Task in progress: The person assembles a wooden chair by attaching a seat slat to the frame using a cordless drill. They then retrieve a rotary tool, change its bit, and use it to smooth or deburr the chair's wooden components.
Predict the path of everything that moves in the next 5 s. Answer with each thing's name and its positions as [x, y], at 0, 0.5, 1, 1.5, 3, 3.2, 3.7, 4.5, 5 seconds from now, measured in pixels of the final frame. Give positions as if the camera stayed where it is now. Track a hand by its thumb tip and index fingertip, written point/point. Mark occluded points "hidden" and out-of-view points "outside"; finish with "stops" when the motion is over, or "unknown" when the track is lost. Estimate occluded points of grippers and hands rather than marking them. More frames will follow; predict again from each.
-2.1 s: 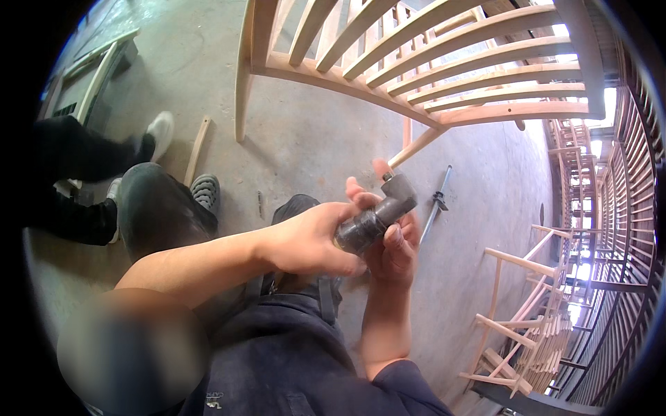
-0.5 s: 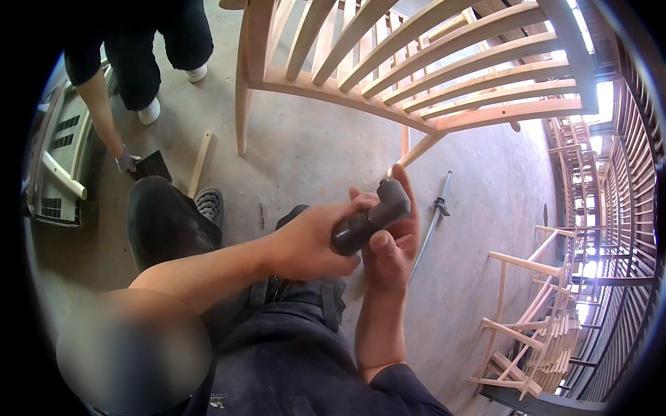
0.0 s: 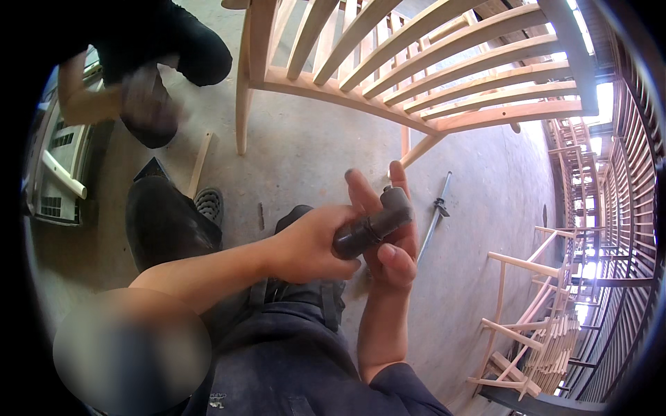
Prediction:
black and yellow right-angle rotary tool: [352, 238] [354, 237] [356, 231] [355, 224] [354, 217] [353, 219] stops
left hand: [359, 265]/[366, 230] [351, 259]/[352, 228] [356, 255]/[364, 223] [353, 244]/[354, 216] [354, 227]/[351, 177] [355, 233]/[354, 171] [357, 243]/[348, 165] [358, 250]/[347, 159] [352, 249]/[346, 164]
right hand: [392, 252]/[394, 165] [397, 237]/[413, 183] [379, 247]/[398, 190] [361, 235]/[400, 178] [366, 225]/[388, 189] [376, 233]/[389, 169] [382, 241]/[390, 161] [389, 245]/[389, 165] [391, 237]/[389, 166]

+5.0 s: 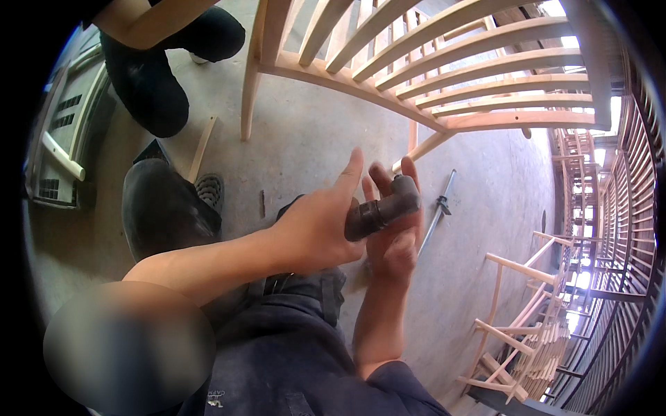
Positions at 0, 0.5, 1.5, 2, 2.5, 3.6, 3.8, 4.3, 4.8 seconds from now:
black and yellow right-angle rotary tool: [361, 220] [363, 219] [366, 212] [368, 219] [359, 214] [354, 195] [354, 195] [354, 197] [358, 205]
left hand: [359, 247]/[356, 159] [355, 239]/[350, 149] [351, 226]/[365, 145] [353, 212]/[353, 201] [353, 242]/[356, 216] [332, 188]/[334, 181] [332, 188]/[334, 181] [334, 187]/[334, 183] [343, 198]/[340, 192]
right hand: [402, 239]/[401, 164] [381, 235]/[408, 169] [400, 216]/[388, 196] [401, 212]/[381, 207] [391, 192]/[375, 194] [432, 213]/[376, 165] [431, 216]/[376, 165] [433, 224]/[377, 167] [416, 213]/[381, 183]

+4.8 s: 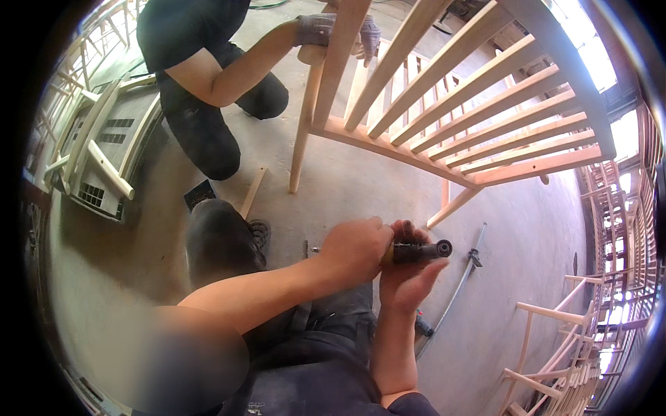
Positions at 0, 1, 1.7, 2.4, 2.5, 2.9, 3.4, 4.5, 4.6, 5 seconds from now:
black and yellow right-angle rotary tool: [396, 254] [405, 281] [416, 266] [296, 154] [193, 148] [146, 249] [177, 276] [186, 268] stops
left hand: [383, 248]/[381, 243] [397, 299]/[418, 272] [405, 275]/[416, 251] [317, 177]/[293, 163] [233, 159]/[219, 164] [160, 260]/[153, 260] [186, 283]/[176, 282] [198, 212]/[193, 212] [192, 212]/[189, 212] [184, 217]/[180, 217]
right hand: [444, 259]/[416, 235] [416, 269]/[413, 276] [447, 247]/[430, 258] [425, 268]/[414, 264] [422, 270]/[412, 271] [378, 278]/[381, 272] [321, 265]/[327, 264] [322, 279]/[327, 275] [330, 285]/[336, 283] [399, 324]/[405, 320]

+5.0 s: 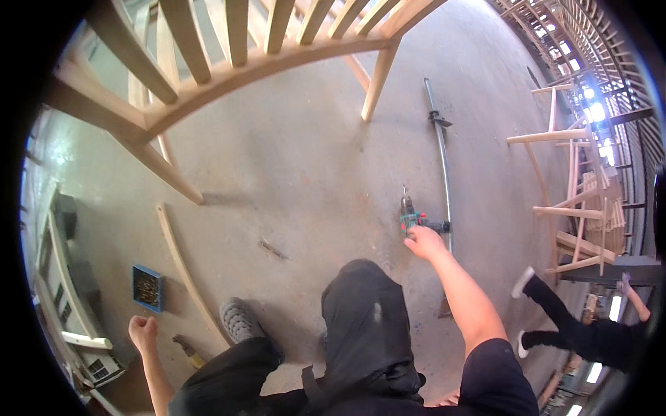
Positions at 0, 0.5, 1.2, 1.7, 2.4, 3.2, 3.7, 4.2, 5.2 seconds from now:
teal and black cordless drill: [412, 222] [404, 221] [419, 228] [437, 234] [463, 236] [379, 208] [365, 172] [363, 152] [354, 158]
brass-colored screw: hidden hidden hidden [347, 254] [392, 240] [351, 160] [357, 114] [362, 94] [339, 88]
left hand: [147, 318]/[146, 323] [102, 341]/[93, 325] [163, 312]/[165, 306] [316, 239]/[324, 223] [389, 223]/[382, 233] [354, 156]/[349, 160] [360, 106]/[356, 112] [368, 91]/[363, 96] [352, 99]/[344, 104]
right hand: [406, 243]/[409, 233] [410, 223]/[410, 210] [407, 244]/[402, 229] [419, 270]/[398, 253] [445, 267]/[423, 254] [373, 245]/[349, 244] [361, 190]/[339, 186] [359, 165]/[345, 160] [352, 173]/[336, 170]

